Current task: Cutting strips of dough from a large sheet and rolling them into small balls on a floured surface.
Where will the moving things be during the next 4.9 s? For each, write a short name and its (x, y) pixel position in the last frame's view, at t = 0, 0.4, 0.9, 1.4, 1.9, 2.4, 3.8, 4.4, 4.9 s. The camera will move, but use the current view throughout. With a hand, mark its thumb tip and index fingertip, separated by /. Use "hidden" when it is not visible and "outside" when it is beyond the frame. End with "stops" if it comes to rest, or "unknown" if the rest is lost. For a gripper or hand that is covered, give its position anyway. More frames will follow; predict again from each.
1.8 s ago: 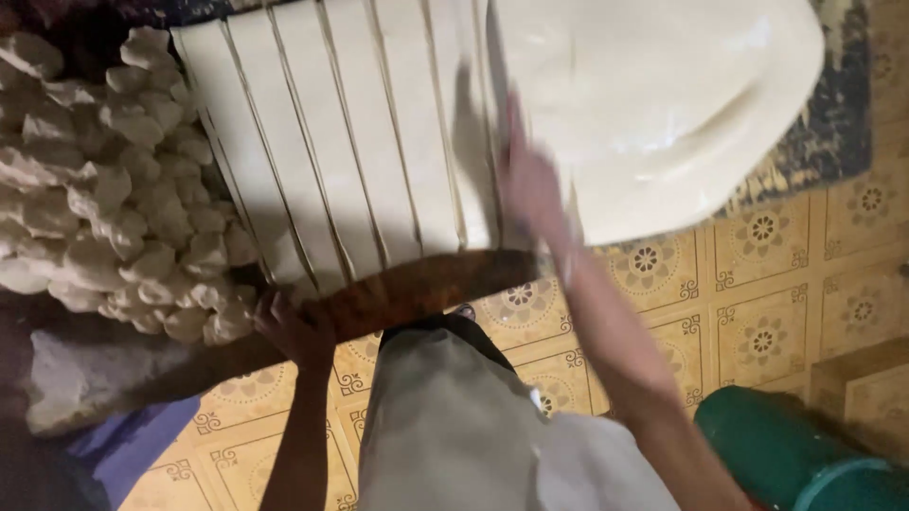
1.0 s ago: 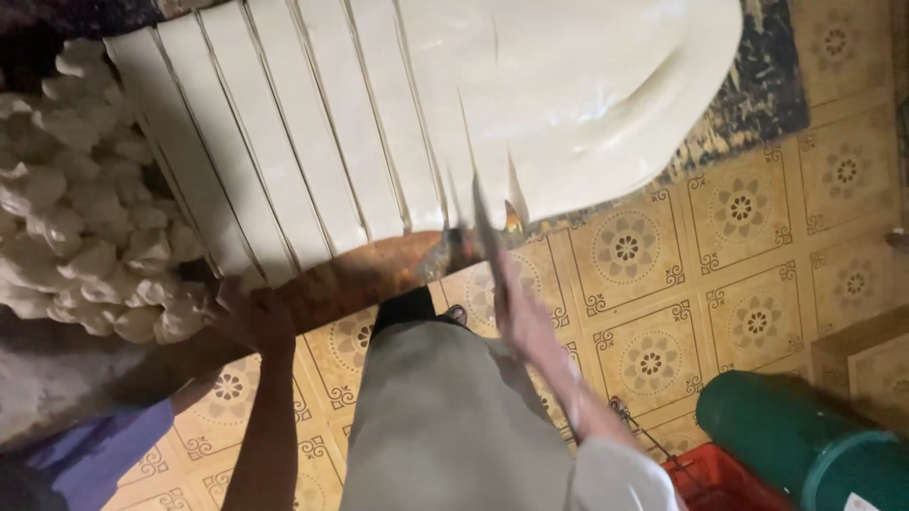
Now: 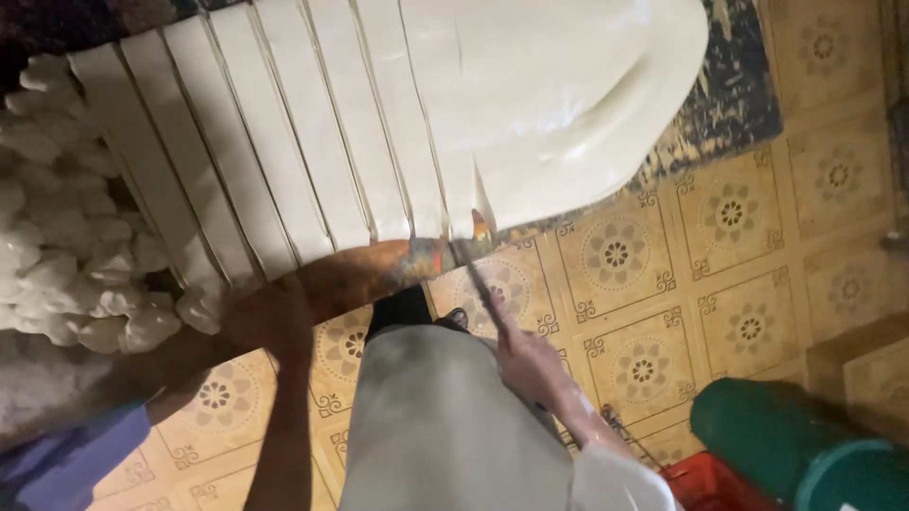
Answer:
blue-handled knife: (483, 291) (466, 4) (493, 242) (564, 103) (556, 92) stops
long dough strip: (145, 179) (145, 179) (145, 179) (145, 179) (196, 202) (143, 275) (343, 134) (349, 125) (349, 122)
small dough ball: hidden hidden hidden hidden hidden hidden hidden (269, 220) (123, 201)
left hand: (280, 287)/(257, 272) (364, 220)/(339, 187) (364, 235)/(339, 200) (202, 168)/(185, 141) (100, 62)/(101, 54) outside (270, 241)/(262, 237) (242, 216)/(257, 225) (176, 196)/(91, 203)
right hand: (487, 328)/(483, 279) (453, 21)/outside (504, 288)/(503, 254) (536, 163)/(541, 127) (227, 161)/(212, 146) (154, 224)/(139, 221) (284, 265)/(256, 230) (307, 234)/(308, 225) (230, 262)/(230, 225)

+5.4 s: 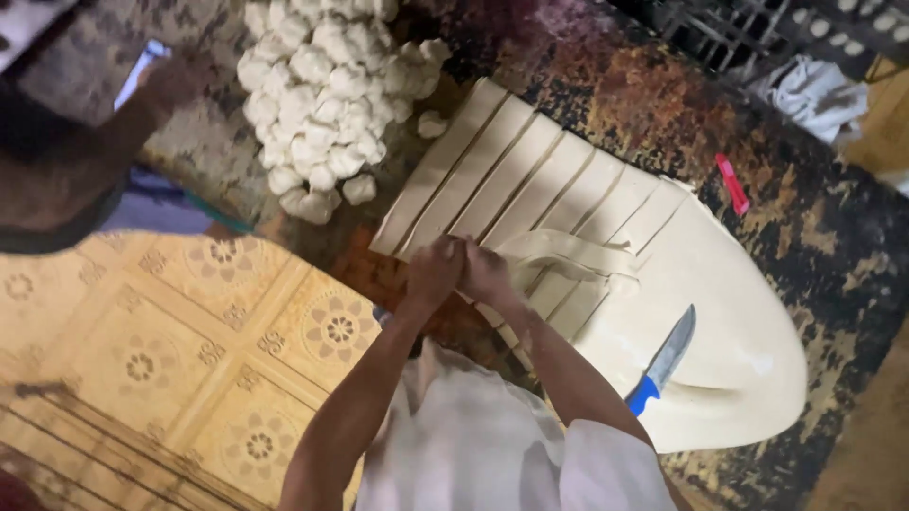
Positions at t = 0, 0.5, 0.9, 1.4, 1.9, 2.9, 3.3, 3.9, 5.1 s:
long dough strip: (540, 248) (557, 274) (568, 265) (534, 276) (556, 273) (566, 300) (564, 297) (533, 293) (523, 287)
left hand: (461, 244)/(457, 247) (430, 200)/(403, 169) (478, 257)/(474, 250) (431, 209)/(424, 215) (479, 283)/(480, 264) (466, 271)/(472, 250) (490, 275)/(493, 260) (447, 210)/(422, 189) (458, 223)/(456, 228)
right hand: (452, 274)/(460, 261) (433, 267)/(434, 256) (477, 293)/(482, 252) (419, 307)/(430, 297) (475, 298)/(487, 286) (480, 278)/(464, 262) (486, 281)/(501, 264) (449, 288)/(451, 292) (460, 287)/(474, 291)

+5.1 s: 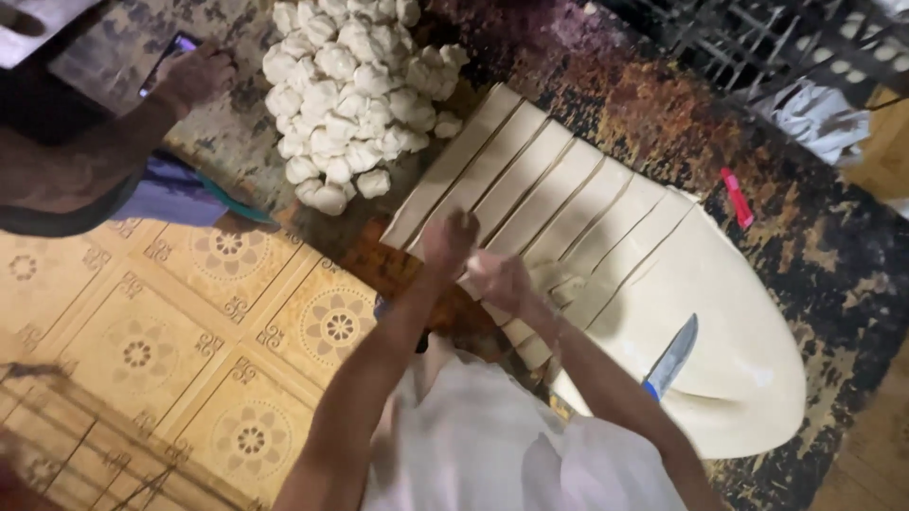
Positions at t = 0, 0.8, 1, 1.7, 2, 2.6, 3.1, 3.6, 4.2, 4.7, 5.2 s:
long dough strip: (528, 280) (499, 265) (492, 268) (480, 258) (487, 263) (463, 269) (470, 272) (480, 273) (471, 278) (477, 247) (477, 267)
left hand: (466, 216)/(464, 221) (486, 257)/(485, 254) (485, 246)/(478, 246) (469, 252)/(471, 229) (490, 245)/(488, 234) (455, 225)/(447, 226) (453, 274)/(463, 248) (477, 255)/(471, 258) (467, 249)/(461, 258) (445, 202)/(426, 174) (477, 254)/(468, 257)
right hand: (466, 277)/(480, 282) (484, 279)/(492, 253) (481, 276)/(487, 270) (468, 270)/(458, 243) (503, 268)/(494, 233) (449, 296)/(468, 287) (494, 284)/(466, 251) (475, 285)/(478, 245) (474, 290)/(476, 290) (455, 273)/(471, 228) (485, 280)/(476, 272)

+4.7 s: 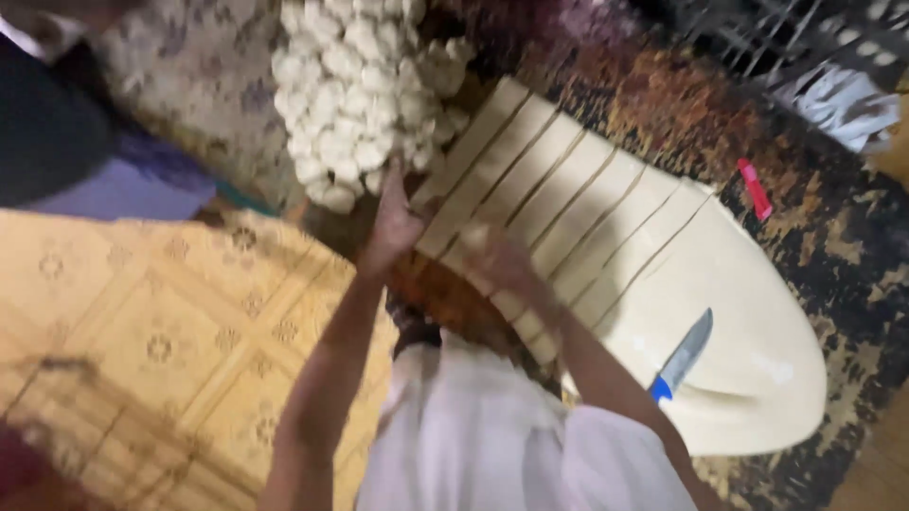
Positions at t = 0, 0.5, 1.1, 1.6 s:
long dough strip: (477, 241) (480, 261) hidden hidden
left hand: (444, 196)/(424, 168) (480, 248)/(472, 251) (442, 183)/(404, 142) (489, 109)/(485, 81)
right hand: (455, 267)/(470, 222) (488, 274)/(479, 265) (458, 301)/(458, 292) (449, 252)/(452, 247)

